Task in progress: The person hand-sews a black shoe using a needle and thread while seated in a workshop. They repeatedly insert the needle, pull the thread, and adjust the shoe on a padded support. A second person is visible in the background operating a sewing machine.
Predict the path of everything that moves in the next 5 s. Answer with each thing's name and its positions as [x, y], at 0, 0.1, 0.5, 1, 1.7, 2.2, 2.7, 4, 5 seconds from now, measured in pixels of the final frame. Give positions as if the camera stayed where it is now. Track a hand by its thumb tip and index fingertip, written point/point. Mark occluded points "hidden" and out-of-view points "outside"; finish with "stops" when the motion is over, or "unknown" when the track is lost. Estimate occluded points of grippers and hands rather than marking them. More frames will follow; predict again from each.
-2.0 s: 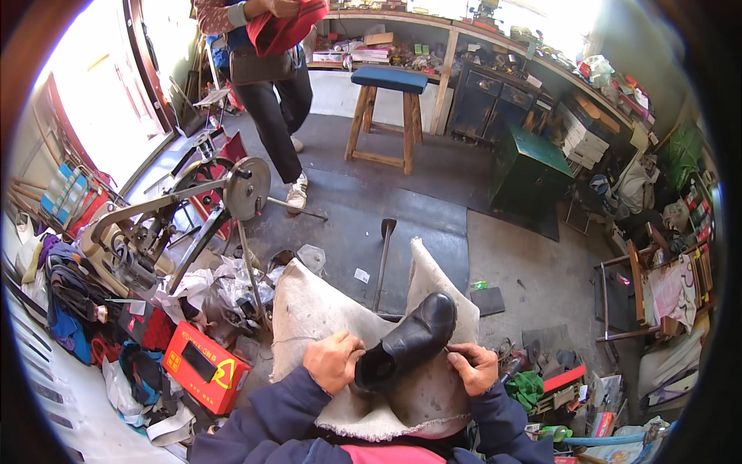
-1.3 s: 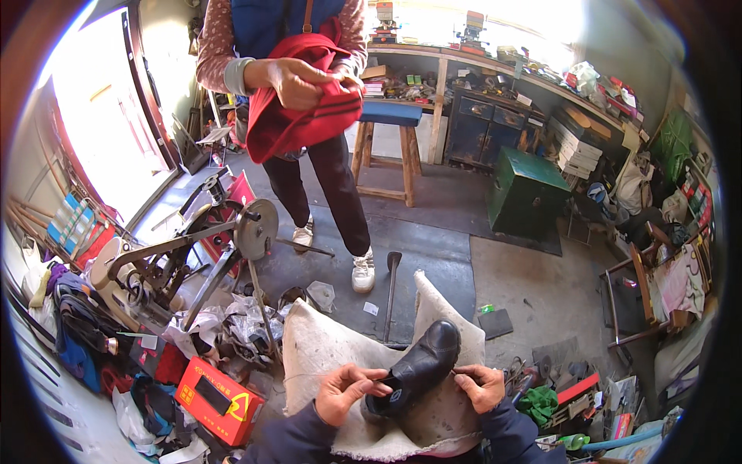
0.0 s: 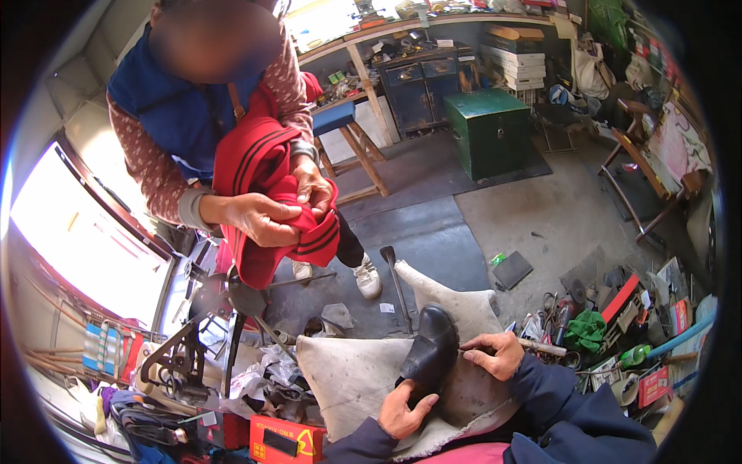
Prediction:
black leather shoe: [429, 353] [429, 353] [432, 352] [432, 354] [413, 362] [412, 351] [416, 348] [433, 341] [423, 337]
metal stitching awl: [468, 349] [469, 349] [470, 349] [470, 352] [454, 359] [451, 347] [456, 347] [478, 341] [471, 347]
left hand: [435, 396]/[428, 377] [435, 393]/[431, 375] [433, 372]/[433, 365] [446, 376]/[445, 355] [429, 381]/[428, 359] [425, 366]/[429, 350] [429, 366]/[433, 351] [452, 367]/[442, 353] [445, 360]/[434, 341]
right hand: [468, 356]/[465, 349] [468, 356]/[464, 348] [468, 353]/[464, 348] [468, 354]/[465, 354] [451, 366]/[452, 359] [437, 358]/[459, 348] [441, 355]/[471, 348] [481, 348]/[472, 337] [474, 351]/[458, 332]

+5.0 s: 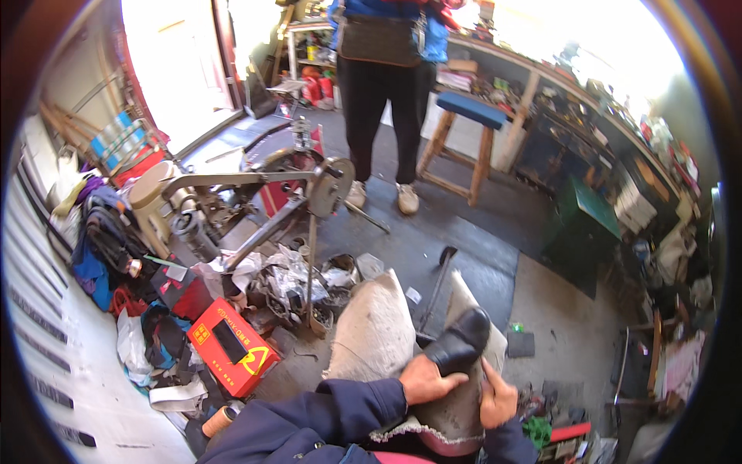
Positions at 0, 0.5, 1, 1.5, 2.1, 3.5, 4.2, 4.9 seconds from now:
black leather shoe: [457, 346] [440, 344] [445, 345] [455, 354] [455, 370] [449, 386] stops
metal stitching awl: [486, 380] [478, 386] [492, 345] [514, 362] [496, 364] [483, 365] [485, 361] [487, 376]
thin dark sewing thread: hidden [470, 359] [482, 342] [504, 350] [381, 356] [484, 351] [478, 350] hidden
left hand: [462, 377]/[461, 355] [450, 364]/[456, 343] [455, 365]/[458, 343] [461, 372]/[466, 351] [406, 371]/[407, 380] [475, 347]/[481, 332] [463, 343]/[470, 332] [463, 351]/[475, 334]
right hand: [485, 385]/[485, 362] [484, 391]/[478, 375] [505, 350]/[497, 333] [497, 363]/[501, 363] [464, 366]/[484, 366] [480, 368]/[476, 364] [487, 365]/[475, 363] [495, 370]/[481, 365]

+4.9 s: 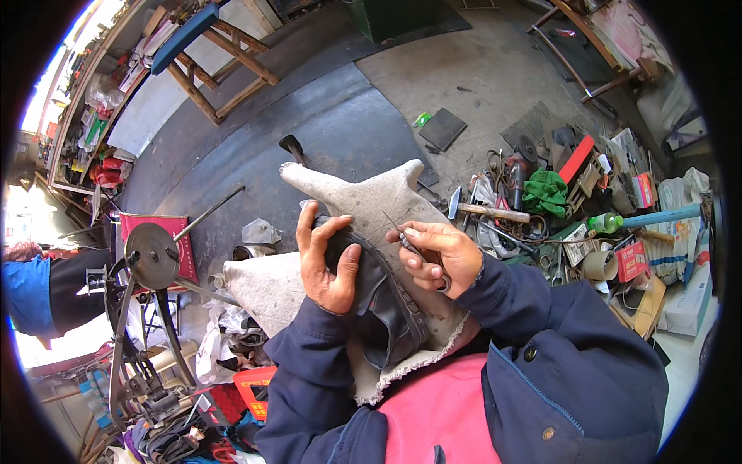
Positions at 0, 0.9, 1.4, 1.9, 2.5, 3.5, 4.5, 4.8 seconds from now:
metal stitching awl: [409, 244] [389, 273] [419, 254] [410, 252] [412, 252] [415, 221] [394, 255] [392, 252]
thin dark sewing thread: hidden [361, 267] [380, 250] [379, 250] [382, 250] [380, 238] [322, 326] [331, 345]
left hand: [355, 249]/[346, 222] [352, 252]/[347, 233] [354, 252]/[350, 231] [360, 254]/[362, 232] [360, 251]/[359, 247] [362, 248]/[341, 217] [329, 314]/[297, 284] [336, 360]/[344, 357]
right hand: [409, 230]/[390, 239] [400, 284]/[387, 274] [414, 236]/[392, 247] [409, 251]/[392, 253] [410, 259]/[404, 249] [398, 237]/[404, 239] [384, 268]/[388, 263] [380, 265]/[387, 265]

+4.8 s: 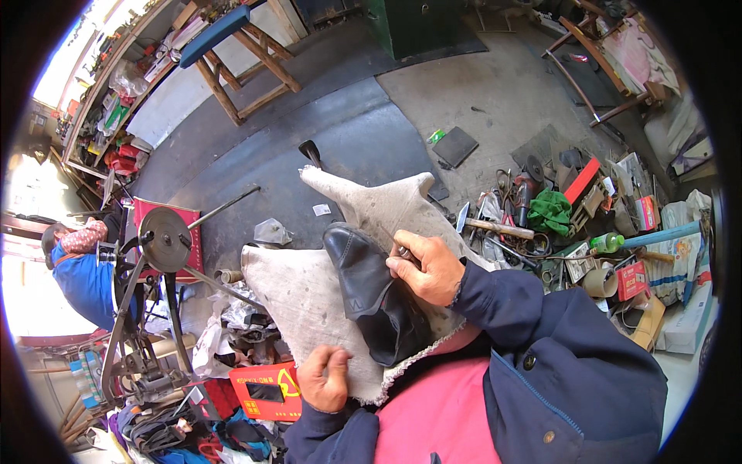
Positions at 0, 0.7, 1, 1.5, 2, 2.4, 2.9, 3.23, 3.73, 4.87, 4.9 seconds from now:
black leather shoe: [373, 293] [364, 305] [366, 308] [363, 309] [365, 304] [372, 298] [371, 303] [368, 307] [369, 306] [371, 298] [371, 298]
metal stitching awl: [403, 251] [390, 263] [387, 271] [380, 271] [395, 259] [409, 239] [412, 233] [400, 251] [389, 280] [389, 267] [389, 266]
thin dark sewing thread: [336, 339] [326, 360] [338, 363] [349, 379] [324, 365] [333, 354] hidden hidden hidden hidden hidden
left hand: [341, 352]/[348, 351] [288, 378]/[305, 390] [316, 383]/[331, 399] [327, 406]/[339, 421] [264, 406]/[265, 399] [395, 361]/[379, 330] [357, 294]/[371, 282] [347, 295]/[369, 286] [359, 299]/[374, 286] [372, 304]/[375, 282] [371, 303]/[374, 282]
right hand: [391, 262]/[398, 262] [380, 277]/[386, 267] [374, 286]/[388, 273] [372, 284]/[381, 272] [378, 271]/[395, 267] [389, 253]/[400, 258] [389, 248]/[401, 251] [400, 260]/[386, 239] [418, 296]/[385, 275] [415, 266]/[386, 266] [415, 265]/[386, 265]

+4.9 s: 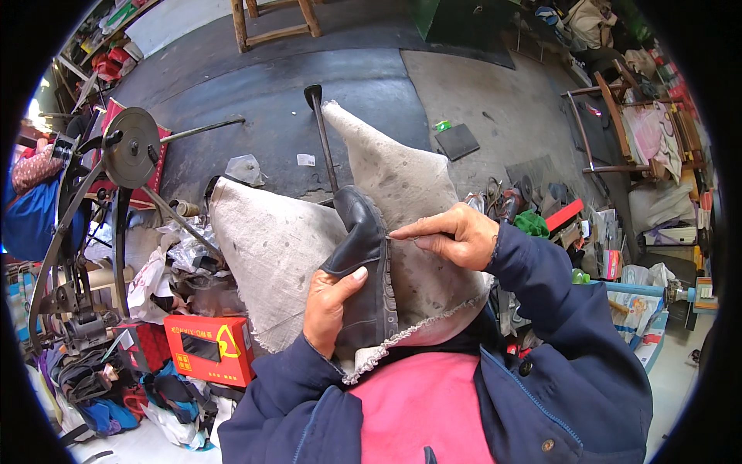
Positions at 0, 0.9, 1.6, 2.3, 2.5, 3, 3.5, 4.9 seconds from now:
black leather shoe: [364, 267] [380, 242] [386, 245] [381, 256] [385, 256] [388, 242] [395, 227] [368, 238]
metal stitching awl: [397, 237] [415, 229] [445, 227] [428, 239] [431, 238] [432, 239] [443, 227] hidden
left hand: [364, 273]/[369, 249] [401, 279]/[402, 270] [331, 300]/[331, 297] [334, 289]/[333, 276] [323, 312]/[326, 317] [406, 294]/[396, 259] [425, 268]/[416, 244] [359, 231]/[374, 218]
right hand: [424, 243]/[394, 234] [418, 235]/[416, 234] [441, 235]/[436, 231] [431, 242]/[425, 236] [433, 243]/[427, 237] [434, 246]/[432, 240] [440, 237]/[445, 229] [499, 200]/[468, 206]

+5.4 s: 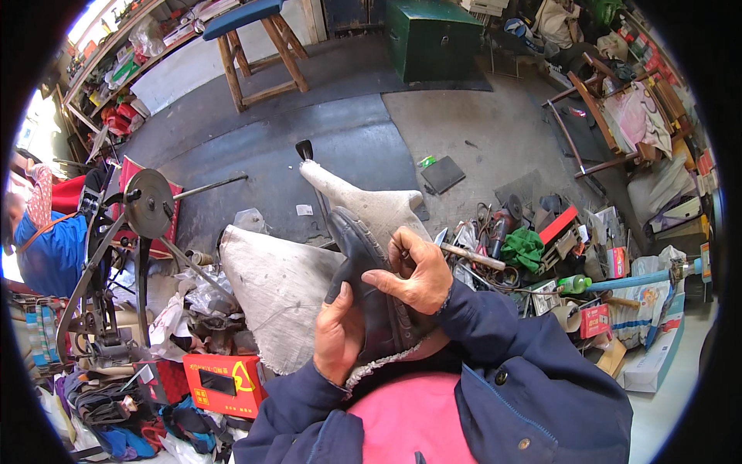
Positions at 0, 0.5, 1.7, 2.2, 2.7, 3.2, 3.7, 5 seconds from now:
metal stitching awl: [403, 255] [413, 255] [399, 294] [425, 277] [422, 281] [410, 296] [442, 286] [426, 273]
thin dark sewing thread: [334, 300] [296, 335] [377, 281] [409, 265] [399, 267] [388, 283] [390, 281] [394, 285]
left hand: [343, 286]/[361, 273] [266, 352]/[266, 373] [375, 296]/[363, 262] [399, 293]/[362, 259] [384, 286]/[381, 267] [372, 278]/[372, 269] [358, 258]/[353, 258] [374, 260]/[377, 236]
right hand: [365, 278]/[398, 262] [369, 277]/[401, 257] [386, 309]/[391, 305] [424, 288]/[421, 259] [422, 291]/[415, 277] [410, 305]/[396, 283] [413, 303]/[407, 301] [405, 284]/[402, 278]

